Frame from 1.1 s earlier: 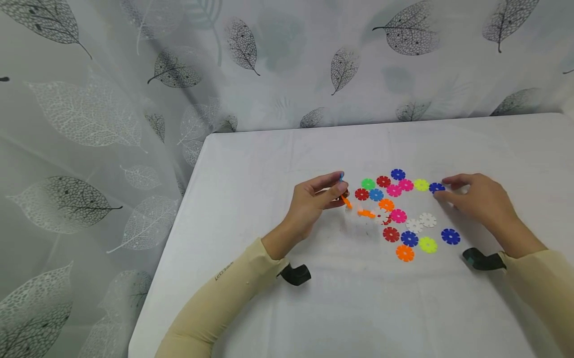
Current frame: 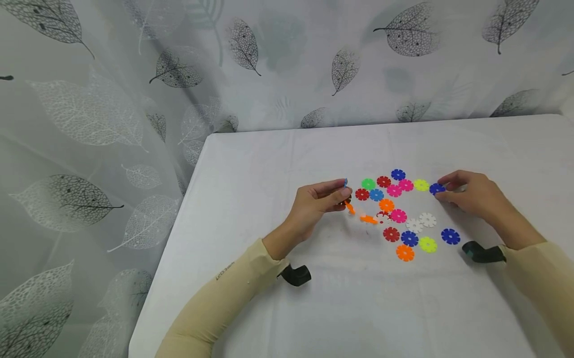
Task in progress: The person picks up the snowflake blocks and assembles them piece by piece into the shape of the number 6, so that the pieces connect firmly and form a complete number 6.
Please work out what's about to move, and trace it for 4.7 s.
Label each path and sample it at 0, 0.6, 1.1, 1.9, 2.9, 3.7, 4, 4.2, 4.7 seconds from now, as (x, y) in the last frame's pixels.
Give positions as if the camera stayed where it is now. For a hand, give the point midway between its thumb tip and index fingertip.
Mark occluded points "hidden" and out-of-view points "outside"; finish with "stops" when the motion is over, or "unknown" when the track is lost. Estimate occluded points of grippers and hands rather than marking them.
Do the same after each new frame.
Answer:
dark blue snowflake block: (437, 189) (407, 186) (378, 186) (372, 187) (367, 191) (356, 183) (355, 182) (353, 181) (350, 180)
left hand: (351, 186) (359, 193) (365, 199) (365, 201) (367, 201) (357, 184) (355, 183) (354, 183) (350, 181)
right hand: (443, 190) (413, 183) (388, 184) (383, 187) (376, 195) (408, 164) (430, 158) (432, 161) (422, 203)

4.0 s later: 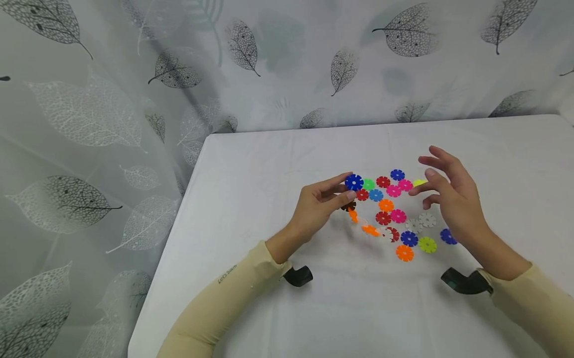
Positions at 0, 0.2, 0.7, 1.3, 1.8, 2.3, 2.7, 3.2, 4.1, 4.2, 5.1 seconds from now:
chain of interlocked snowflake blocks: (355, 217) (354, 215) (347, 211) (351, 214) (356, 219) (360, 224) (362, 227) (363, 229) (363, 230) (363, 231) (361, 239)
dark blue snowflake block: (354, 182) (353, 181) (350, 180) (348, 180) (355, 184) (359, 188) (363, 193) (365, 194) (366, 195) (366, 196) (358, 214)
white snowflake block: (428, 220) (428, 220) (428, 220) (427, 219) (423, 208) (394, 187) (384, 184) (382, 186) (377, 187) (377, 188) (368, 202)
left hand: (354, 184) (354, 183) (349, 181) (349, 183) (354, 186) (360, 191) (363, 194) (364, 197) (367, 199) (367, 200) (368, 205)
right hand: (429, 159) (431, 162) (421, 203) (427, 221) (423, 209) (401, 188) (391, 185) (389, 188) (386, 192) (384, 193) (376, 207)

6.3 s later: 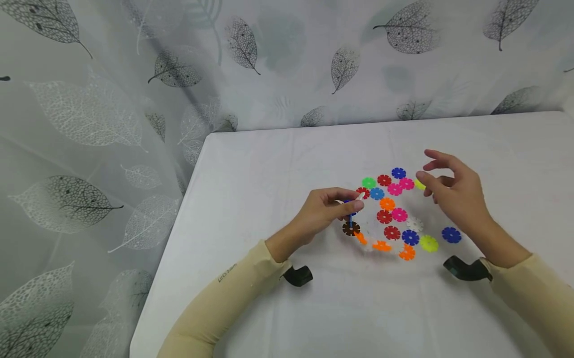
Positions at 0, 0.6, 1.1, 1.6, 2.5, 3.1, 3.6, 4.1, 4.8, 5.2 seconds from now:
dark blue snowflake block: (349, 210) (348, 203) (346, 201) (351, 206) (357, 213) (357, 215) (357, 217) (361, 219) (347, 211) (344, 207)
white snowflake block: (360, 197) (359, 194) (358, 194) (357, 192) (364, 199) (366, 201) (366, 203) (369, 205) hidden hidden
pink snowflake block: (399, 214) (399, 214) (399, 214) (391, 202) (381, 189) (378, 190) (375, 194) (376, 199) (361, 189) (354, 183)
left hand: (363, 202) (362, 199) (360, 198) (358, 196) (365, 204) (368, 206) (368, 207) (369, 208) (362, 190) (355, 184)
right hand: (424, 162) (404, 210) (401, 217) (396, 202) (388, 187) (387, 188) (384, 193) (383, 200) (409, 170) (438, 168)

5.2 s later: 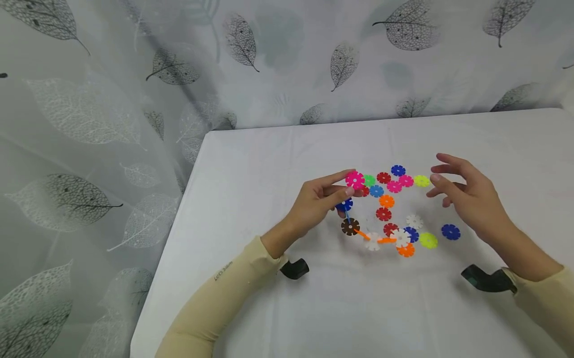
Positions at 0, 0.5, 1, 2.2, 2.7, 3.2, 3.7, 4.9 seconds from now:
chain of interlocked snowflake blocks: (354, 228) (352, 225) (353, 225) (357, 233) (364, 243) (364, 245) (365, 244) (362, 234)
dark blue snowflake block: (344, 204) (342, 201) (342, 201) (348, 209) (355, 217) (357, 219) (359, 221) (351, 226)
pink snowflake block: (355, 180) (350, 177) (351, 177) (361, 186) (369, 195) (371, 197) (374, 199) (361, 207)
dark blue snowflake block: (450, 232) (450, 232) (450, 230) (415, 198) (396, 195) (392, 195) (391, 197) (379, 204)
left hand: (356, 181) (351, 178) (351, 179) (361, 187) (371, 199) (372, 202) (376, 207) (377, 207)
right hand: (438, 165) (447, 203) (449, 234) (417, 204) (401, 201) (397, 202) (393, 202) (379, 207)

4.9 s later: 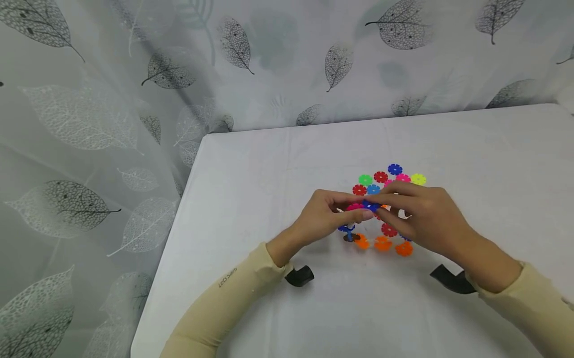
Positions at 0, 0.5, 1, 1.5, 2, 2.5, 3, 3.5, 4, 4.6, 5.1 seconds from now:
chain of interlocked snowflake blocks: (357, 235) (354, 218) (354, 215) (353, 215) (355, 218) (355, 220) (357, 222) (358, 229) (357, 231) (360, 230) (363, 230)
dark blue snowflake block: (346, 227) (339, 211) (335, 207) (334, 207) (337, 210) (339, 213) (342, 216) (343, 221) (345, 224) (348, 222) (352, 222)
white snowflake block: hidden hidden (332, 198) (329, 197) (334, 200) (337, 206) (340, 208) (343, 211) (345, 214) stops
pink snowflake block: (355, 208) (336, 188) (330, 187) (327, 186) (332, 189) (332, 190) (337, 196) (342, 201) stops
dark blue snowflake block: (370, 205) (344, 179) (333, 172) (331, 172) (336, 176) (342, 181) (348, 186) (354, 194) stops
white snowflake block: (410, 220) (410, 220) (410, 220) (410, 220) (410, 220) (406, 217) (393, 184) (373, 184) (367, 185) stops
left hand: (372, 207) (347, 184) (337, 175) (335, 174) (338, 177) (346, 187) (351, 191) (357, 198) (359, 199) (359, 196) (359, 194)
right hand: (373, 207) (401, 185) (444, 176) (424, 206) (410, 221) (409, 218) (405, 184) (384, 183) (378, 185) (374, 185) (371, 186)

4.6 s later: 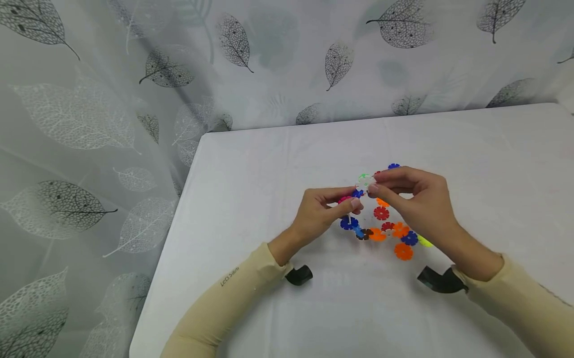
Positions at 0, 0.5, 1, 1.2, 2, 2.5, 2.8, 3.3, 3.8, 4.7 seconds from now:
chain of interlocked snowflake blocks: (361, 231) (364, 230) (359, 229) (359, 225) (356, 211) (353, 211) (353, 212) (356, 218) (355, 228) (361, 232)
dark blue snowflake block: (349, 223) (353, 222) (348, 220) (346, 217) (342, 208) (339, 208) (338, 209) (342, 213) (341, 220) (349, 224)
white snowflake block: (349, 215) (351, 213) (347, 213) (345, 210) (337, 199) (332, 199) (332, 200) (338, 204) (337, 209) (345, 213)
pink snowflake block: (345, 200) (344, 199) (343, 199) (342, 198) (331, 190) (327, 189) (328, 190) (335, 194) (336, 198) (344, 204)
dark blue snowflake block: (357, 194) (356, 191) (357, 190) (355, 192) (331, 171) (328, 171) (330, 172) (338, 177) (340, 182) hidden
white snowflake block: (366, 184) (365, 183) (362, 185) (360, 187) (332, 162) (329, 162) (331, 163) (340, 168) (345, 171) (356, 180)
neon yellow snowflake block: (419, 179) (419, 179) (419, 179) (419, 179) (419, 179) (419, 179) (419, 179) (419, 179) (420, 181) (390, 171)
left hand: (361, 196) (360, 194) (361, 193) (364, 191) (334, 163) (331, 163) (332, 164) (341, 169) (344, 171) (354, 180)
right hand: (376, 185) (372, 186) (371, 188) (370, 188) (446, 128) (439, 152) (434, 167) (423, 181) (423, 182) (398, 170)

